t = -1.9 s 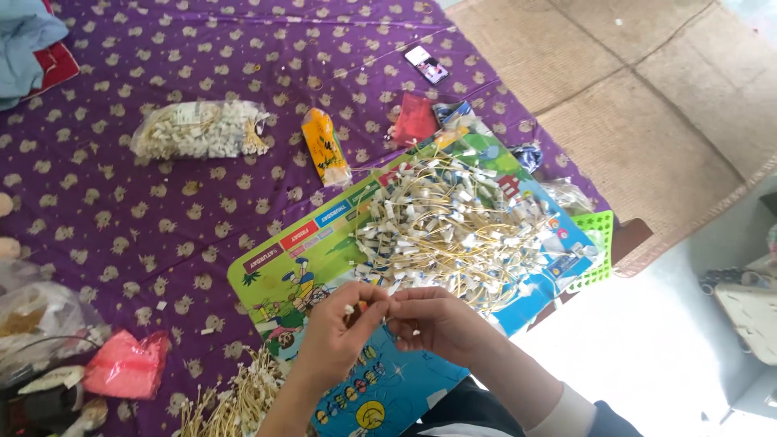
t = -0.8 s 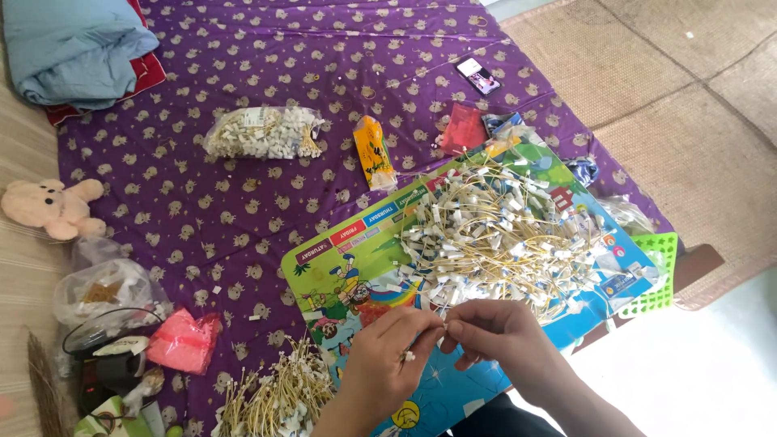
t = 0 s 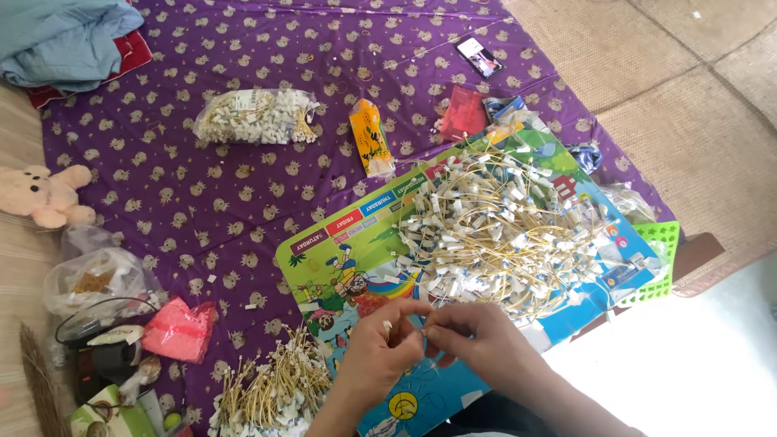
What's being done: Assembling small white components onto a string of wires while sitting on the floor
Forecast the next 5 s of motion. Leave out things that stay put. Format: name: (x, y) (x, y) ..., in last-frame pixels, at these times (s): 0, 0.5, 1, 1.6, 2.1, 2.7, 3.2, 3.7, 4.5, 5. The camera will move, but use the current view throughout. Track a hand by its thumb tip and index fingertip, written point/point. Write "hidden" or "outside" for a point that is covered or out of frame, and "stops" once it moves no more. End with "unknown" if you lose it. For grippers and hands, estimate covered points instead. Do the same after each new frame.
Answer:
bunch of yellow wires with white connectors: (387, 328) (337, 290) hidden hidden (368, 317) (376, 343) (383, 362) (371, 345) (297, 301) (341, 293)
yellow wire with white ends: hidden hidden (515, 239) (473, 308) (403, 296) (413, 313) (419, 323) (420, 343) hidden hidden
left hand: (420, 334)/(435, 313) (345, 291)/(345, 290) (347, 293)/(353, 288) (358, 285)/(359, 286) (395, 299)/(402, 303) (409, 322)/(415, 319) (414, 336)/(417, 324) (415, 342)/(421, 342) (307, 285)/(324, 295) (340, 298)/(345, 291)
right hand: (427, 333)/(425, 348) (454, 227)/(451, 223) (535, 234)/(532, 232) (474, 292)/(482, 300) (406, 304)/(399, 303) (424, 313)/(411, 304) (426, 330)/(418, 330) (427, 345)/(419, 345) (493, 230)/(488, 215) (494, 221)/(493, 216)

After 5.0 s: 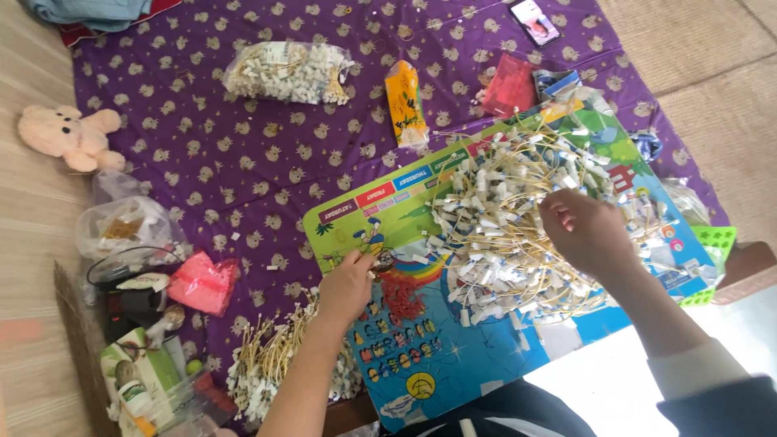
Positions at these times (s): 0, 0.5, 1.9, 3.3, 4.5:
bunch of yellow wires with white connectors: (368, 269) (402, 290) (399, 349) (384, 263) (417, 305)
yellow wire with white ends: (546, 216) (438, 280) (458, 322) hidden hidden
yellow wire with white ends: hidden hidden hidden (524, 241) (466, 309)
left hand: (367, 275)/(371, 267) (433, 282)/(434, 295) (451, 334)/(456, 315) (387, 272)/(383, 268) (461, 305)/(465, 300)
right hand: (545, 212)/(544, 206) (441, 285)/(435, 289) (461, 323)/(457, 327) (525, 239)/(518, 241) (476, 317)/(477, 277)

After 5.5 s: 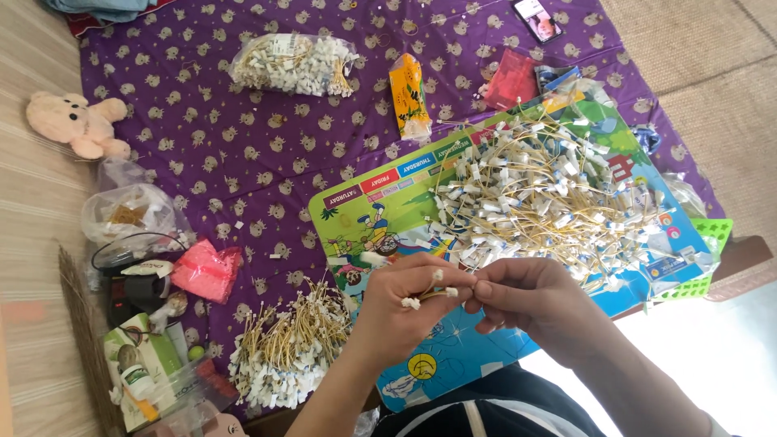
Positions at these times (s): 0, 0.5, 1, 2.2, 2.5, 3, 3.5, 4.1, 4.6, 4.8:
bunch of yellow wires with white connectors: (425, 293) (419, 290) (344, 242) (392, 241) (397, 240) (429, 286) (420, 282) (416, 291) (419, 303) (422, 303)
yellow wire with white ends: (472, 282) (452, 285) hidden hidden hidden hidden hidden hidden hidden hidden
yellow wire with white ends: hidden hidden (535, 169) (455, 306) (453, 303) (446, 253) (449, 270) (447, 281) (452, 286) (453, 286)
left hand: (463, 296)/(472, 278) (447, 288)/(449, 306) (354, 234)/(372, 251) (390, 248)/(390, 250) (400, 250)/(393, 247) (443, 265)/(449, 257) (444, 269)/(450, 261) (444, 291)/(446, 280) (438, 301)/(445, 284) (442, 300)/(446, 283)
right hand: (479, 290)/(469, 295) (464, 292)/(459, 284) (529, 166)/(526, 168) (470, 298)/(461, 289) (463, 280)/(464, 278) (451, 256)/(446, 255) (456, 271)/(444, 277) (453, 284)/(441, 284) (461, 289)/(450, 297) (460, 289)/(451, 299)

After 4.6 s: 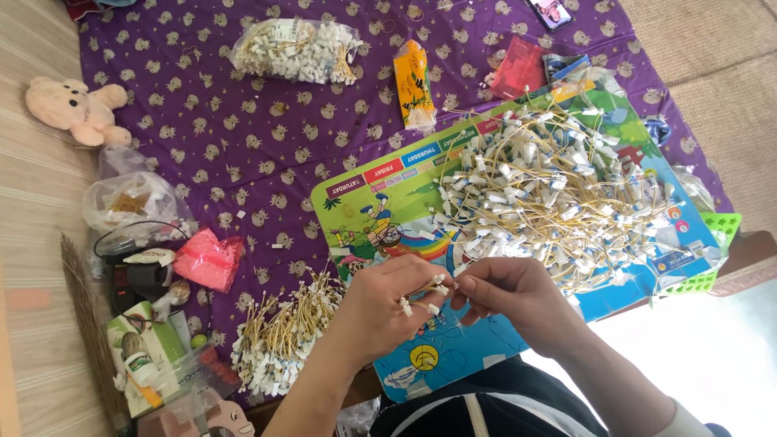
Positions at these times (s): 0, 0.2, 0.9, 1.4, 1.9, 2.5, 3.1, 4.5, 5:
bunch of yellow wires with white connectors: (421, 296) (424, 296) (412, 294) (377, 242) (390, 229) (420, 224) hidden (440, 299) (438, 318)
yellow wire with white ends: (455, 279) (455, 280) (448, 294) hidden hidden hidden hidden hidden hidden
yellow wire with white ends: hidden hidden hidden (454, 297) (454, 288) (449, 282) (451, 295) (472, 277) (472, 283)
left hand: (440, 295)/(448, 277) (444, 294)/(449, 277) (441, 298)/(444, 290) (390, 251)/(387, 246) (398, 233)/(393, 236) (419, 225)/(410, 227) (407, 220)/(406, 228) (455, 300)/(465, 290) (453, 304)/(469, 291)
right hand: (464, 283)/(452, 291) (463, 282)/(453, 293) (458, 291)/(452, 301) (474, 300)/(475, 301) (477, 299)/(476, 294) (473, 288)/(475, 286) (467, 279)/(459, 279) (471, 290)/(463, 304) (472, 290)/(462, 302)

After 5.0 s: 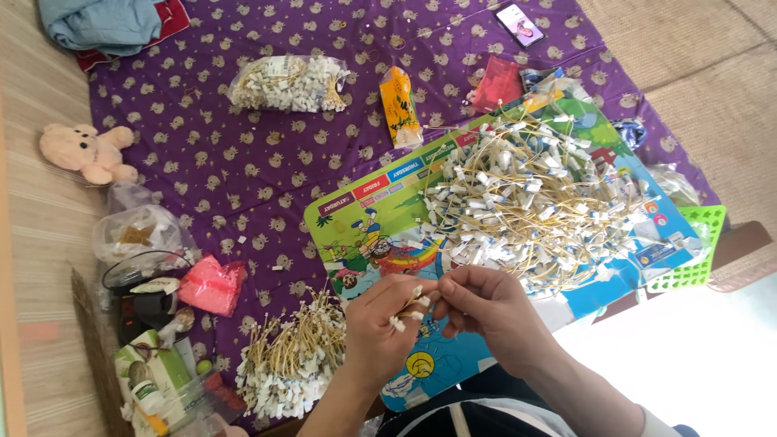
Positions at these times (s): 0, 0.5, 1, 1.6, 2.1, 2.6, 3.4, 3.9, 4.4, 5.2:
bunch of yellow wires with white connectors: (409, 310) (401, 280) (325, 247) (399, 234) (400, 240) (394, 278) (395, 298) (380, 275) (382, 276) (381, 242)
yellow wire with white ends: (441, 277) (424, 281) hidden hidden hidden hidden hidden hidden hidden hidden
yellow wire with white ends: hidden hidden hidden (520, 159) (423, 239) (429, 266) (435, 280) (427, 277) hidden hidden
left hand: (423, 295)/(435, 282) (422, 294)/(430, 275) (336, 246)/(342, 255) (390, 238)/(391, 243) (420, 239)/(422, 243) (420, 271)/(424, 266) (424, 294)/(430, 278) (420, 279)/(428, 273) (404, 280)/(415, 281) (380, 251)/(378, 250)
right hand: (442, 284)/(436, 296) (430, 288)/(426, 298) (457, 178)/(453, 175) (539, 160)/(529, 161) (428, 243)/(420, 243) (436, 273)/(430, 269) (442, 283)/(435, 292) (433, 277)/(426, 286) (516, 224)/(495, 220) (496, 228)/(482, 219)

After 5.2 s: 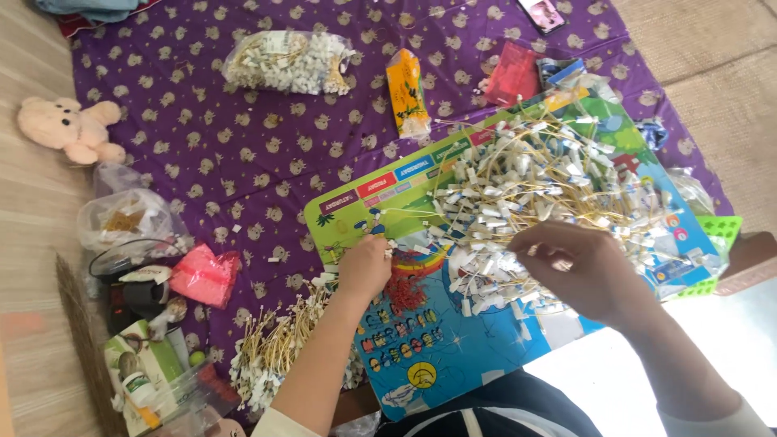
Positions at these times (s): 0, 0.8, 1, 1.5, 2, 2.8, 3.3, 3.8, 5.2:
bunch of yellow wires with white connectors: (387, 249) (393, 307) (403, 320) (413, 333) (396, 303) (396, 260) (432, 254) (422, 306) (422, 342)
yellow wire with white ends: (507, 252) (434, 291) (441, 300) (446, 303) (439, 310) hidden hidden hidden hidden
yellow wire with white ends: hidden hidden hidden hidden hidden (451, 322) (471, 358) (415, 349) (451, 319)
left hand: (386, 259)/(383, 257) (424, 293)/(430, 289) (434, 316)/(439, 301) (428, 322)/(444, 304) (429, 311)/(442, 296) (392, 270)/(391, 277) (426, 268)/(429, 267) (448, 300)/(446, 296) (436, 339)/(445, 318)
right hand: (524, 257)/(508, 245) (439, 294)/(427, 296) (450, 305)/(445, 271) (449, 309)/(440, 323) (445, 314)/(439, 324) (478, 317)/(487, 314) (482, 308)/(471, 313) (448, 299)/(442, 306) (454, 323)/(450, 333)

